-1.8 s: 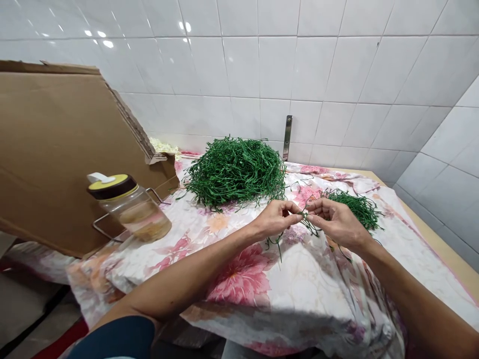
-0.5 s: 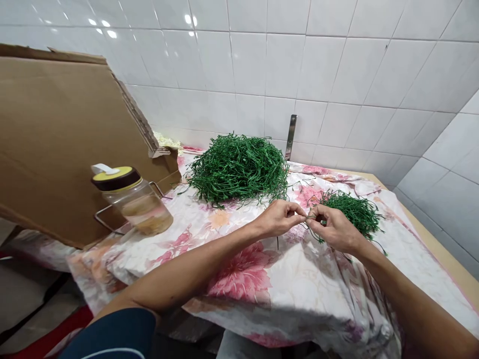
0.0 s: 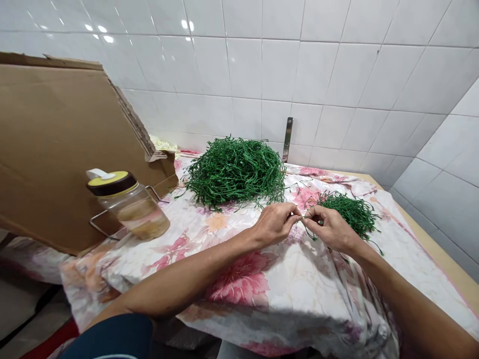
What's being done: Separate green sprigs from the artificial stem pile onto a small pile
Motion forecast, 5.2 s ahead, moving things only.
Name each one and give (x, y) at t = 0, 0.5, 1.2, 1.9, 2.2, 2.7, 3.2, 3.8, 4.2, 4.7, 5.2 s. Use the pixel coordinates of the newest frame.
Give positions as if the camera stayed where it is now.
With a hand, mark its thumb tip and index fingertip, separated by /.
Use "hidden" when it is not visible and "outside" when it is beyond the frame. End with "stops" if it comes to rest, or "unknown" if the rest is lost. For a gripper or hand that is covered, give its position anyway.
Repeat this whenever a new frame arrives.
green branched plastic stem: (299, 220) (299, 217) (297, 218) (294, 215) (284, 209) (290, 213) (292, 214) (294, 217) stops
small green sprig: hidden hidden (302, 217) (300, 215) (300, 221) (348, 188) (352, 189) hidden hidden hidden hidden
left hand: (299, 218)/(299, 221) (301, 215)/(302, 217) (295, 220)/(297, 220) (294, 217)/(294, 219) (283, 207)/(285, 210) (299, 209)/(295, 214) (302, 209)/(296, 216) (303, 211)/(298, 217) (304, 216)/(300, 219) (301, 214)/(297, 220) (305, 213)/(296, 222)
right hand: (304, 222)/(308, 226) (307, 216)/(308, 220) (306, 221)/(306, 223) (304, 216)/(304, 221) (299, 223)/(299, 226) (350, 189)/(351, 188) (355, 187)/(353, 187) (305, 216)/(303, 212) (307, 215)/(307, 217) (304, 216)/(303, 217) (304, 219)/(304, 223)

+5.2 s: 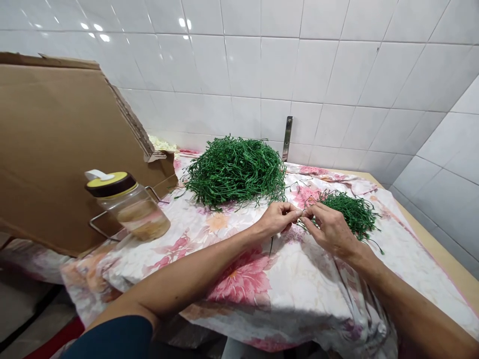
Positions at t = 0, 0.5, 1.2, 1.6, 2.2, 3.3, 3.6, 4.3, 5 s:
green branched plastic stem: (295, 218) (297, 217) (286, 207) (292, 215) (297, 219) (296, 218) (297, 219) (297, 223) (295, 222)
small green sprig: (302, 217) (304, 213) (326, 194) hidden hidden hidden hidden hidden hidden
left hand: (306, 213)/(297, 221) (306, 212)/(299, 219) (295, 198)/(289, 206) (305, 208)/(298, 212) (309, 213)/(301, 213) (307, 211)/(296, 219) (308, 214)/(295, 220) (309, 217)/(295, 223) (309, 217)/(293, 223)
right hand: (305, 218)/(305, 222) (306, 216)/(307, 220) (329, 196)/(329, 197) (322, 204)/(320, 200) (302, 218)/(303, 215) (308, 214)/(303, 216) (308, 216)/(301, 214) (306, 219)/(302, 219) (306, 219)/(304, 222)

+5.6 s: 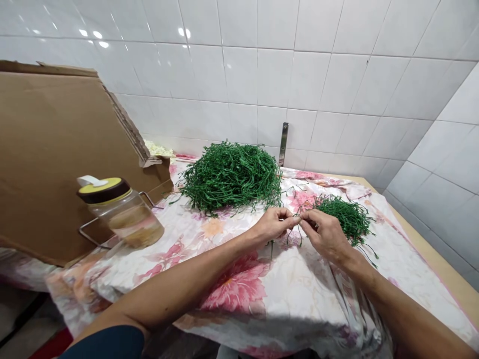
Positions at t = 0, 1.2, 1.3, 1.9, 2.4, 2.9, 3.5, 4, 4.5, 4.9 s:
green branched plastic stem: (290, 225) (288, 221) (288, 222) (290, 222) (290, 219) (293, 219) (278, 217) (276, 222) (311, 208) (420, 203)
left hand: (305, 218)/(291, 226) (302, 217)/(294, 222) (302, 218)/(296, 223) (299, 213)/(296, 221) (299, 215)/(295, 219) (298, 219)/(294, 222) (286, 197)/(286, 206) (278, 192)/(281, 198) (281, 201)/(279, 207) (278, 217)/(282, 210)
right hand: (302, 221)/(299, 224) (331, 199)/(331, 198) (329, 199)/(329, 200) (299, 222)/(299, 227) (297, 219)/(297, 226) (298, 224)/(298, 230) (308, 212)/(308, 212) (285, 241)/(280, 234) (309, 213)/(308, 213) (413, 195)/(434, 190)

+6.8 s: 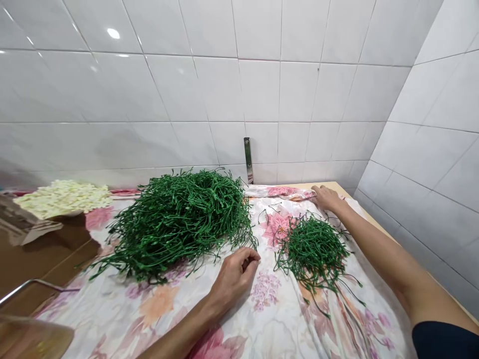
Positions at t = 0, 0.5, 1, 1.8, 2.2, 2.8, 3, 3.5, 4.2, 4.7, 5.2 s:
bunch of green plastic stems: hidden hidden hidden hidden hidden hidden hidden (180, 194) (133, 173) (107, 109) (240, 222)
floral tablecloth: (256, 321) (259, 306) (257, 316) (252, 343) stops
left hand: (255, 262)/(259, 264) (255, 260)/(258, 266) (256, 260)/(259, 265) (249, 256)/(253, 249) (254, 275)/(266, 271) (243, 255)/(251, 250) (210, 214)/(220, 204) (187, 195)/(186, 192) (108, 163)/(116, 163) (25, 8)/(27, 6) (229, 187)/(236, 179)
right hand: (311, 199)/(313, 192) (316, 177)/(319, 178) (313, 184)/(317, 182) (277, 210)/(274, 211) (294, 210)/(288, 206) (254, 242)/(252, 237) (252, 249)/(250, 244) (252, 254)/(248, 248) (241, 265)/(234, 256) (244, 252)/(240, 244) (248, 240)/(258, 189)

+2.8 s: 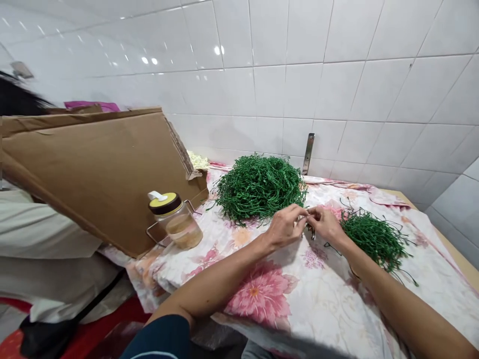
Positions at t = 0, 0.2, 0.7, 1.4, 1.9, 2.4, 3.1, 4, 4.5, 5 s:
bunch of green plastic stems: hidden hidden (260, 168) (241, 148) (260, 106) (312, 191) (378, 201) (457, 204) (453, 203) (436, 188)
loose green plastic stem: hidden hidden hidden hidden hidden hidden hidden (290, 244) (303, 262) (283, 242)
left hand: (304, 220)/(309, 219) (284, 184)/(291, 179) (264, 170)/(263, 167) (233, 139)/(235, 140) (254, 58)/(250, 56) (313, 164)/(318, 159) (309, 210)/(324, 207) (275, 206)/(283, 208) (302, 249)/(303, 241) unknown
right hand: (306, 217)/(304, 214) (304, 223)/(302, 219) (303, 226)/(299, 221) (296, 230)/(291, 222) (303, 218)/(300, 213) (317, 205)/(327, 171) (366, 173)/(353, 178) (450, 163)/(429, 170) (448, 163)/(430, 169) (411, 166)/(399, 170)

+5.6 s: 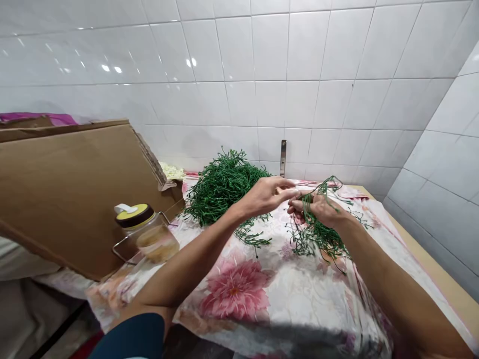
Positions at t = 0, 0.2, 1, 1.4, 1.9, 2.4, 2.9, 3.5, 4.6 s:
bunch of green plastic stems: (311, 214) (302, 222) (301, 229) (302, 229) (308, 232) (307, 232) (307, 232) (307, 234) (308, 237)
left hand: (296, 194)/(298, 192) (314, 200)/(313, 200) (315, 208)/(314, 214) (316, 207)/(312, 211) (319, 211)/(313, 218) (318, 212)/(309, 219) (316, 214)/(313, 218) (317, 215)/(314, 221) (317, 218)/(317, 222)
right hand: (294, 206)/(293, 209) (283, 214)/(284, 222) (323, 198)/(319, 196) (319, 204)/(319, 205) (326, 209)/(323, 209) (321, 215)/(318, 216) (323, 216)/(322, 220) (323, 216)/(319, 216) (319, 221)/(321, 223)

